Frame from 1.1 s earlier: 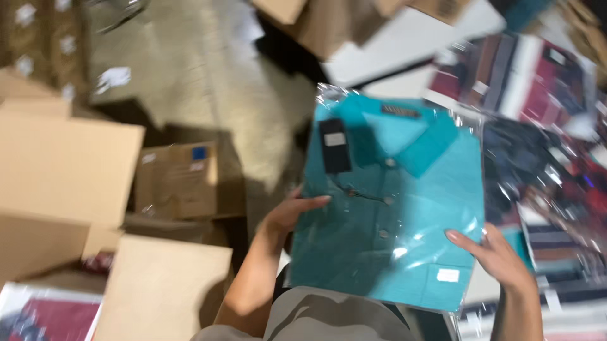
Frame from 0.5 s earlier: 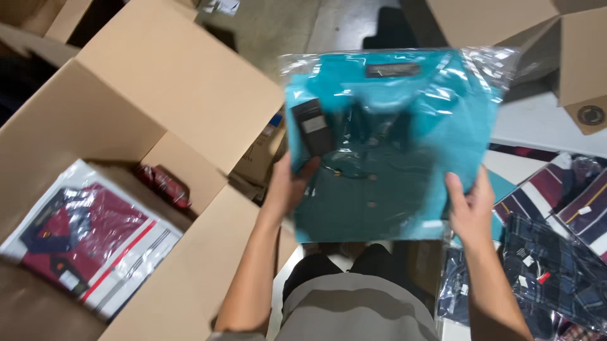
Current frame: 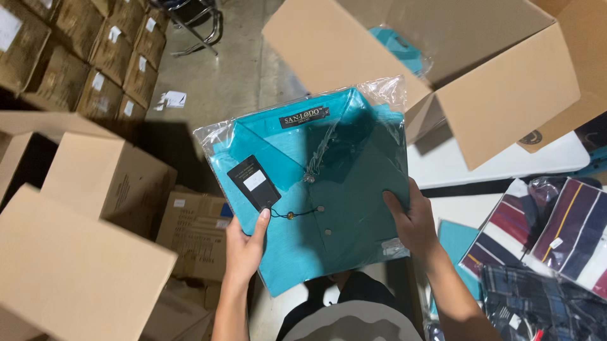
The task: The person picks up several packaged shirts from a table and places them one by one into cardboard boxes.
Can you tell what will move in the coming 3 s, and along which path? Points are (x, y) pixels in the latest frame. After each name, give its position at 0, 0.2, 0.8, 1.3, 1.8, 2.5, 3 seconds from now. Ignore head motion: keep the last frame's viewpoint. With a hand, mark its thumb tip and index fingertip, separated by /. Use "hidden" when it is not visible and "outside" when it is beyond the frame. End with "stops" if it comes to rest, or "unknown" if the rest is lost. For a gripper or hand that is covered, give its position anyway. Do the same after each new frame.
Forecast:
teal polo shirt in clear plastic bag: (313, 189) (360, 138) (393, 68) outside (384, 52) (370, 71) (379, 32)
left hand: (266, 206)/(268, 206) (307, 146)/(306, 147) (346, 46)/(346, 46) outside (371, 23)/(371, 18) (349, 57)/(361, 55) (383, 24)/(381, 37)
right hand: (388, 193)/(389, 177) (424, 154)/(425, 141) (442, 95)/(448, 95) (419, 11)/(429, 16) (411, 65)/(413, 73) (389, 95)/(389, 108) (389, 50)/(393, 60)

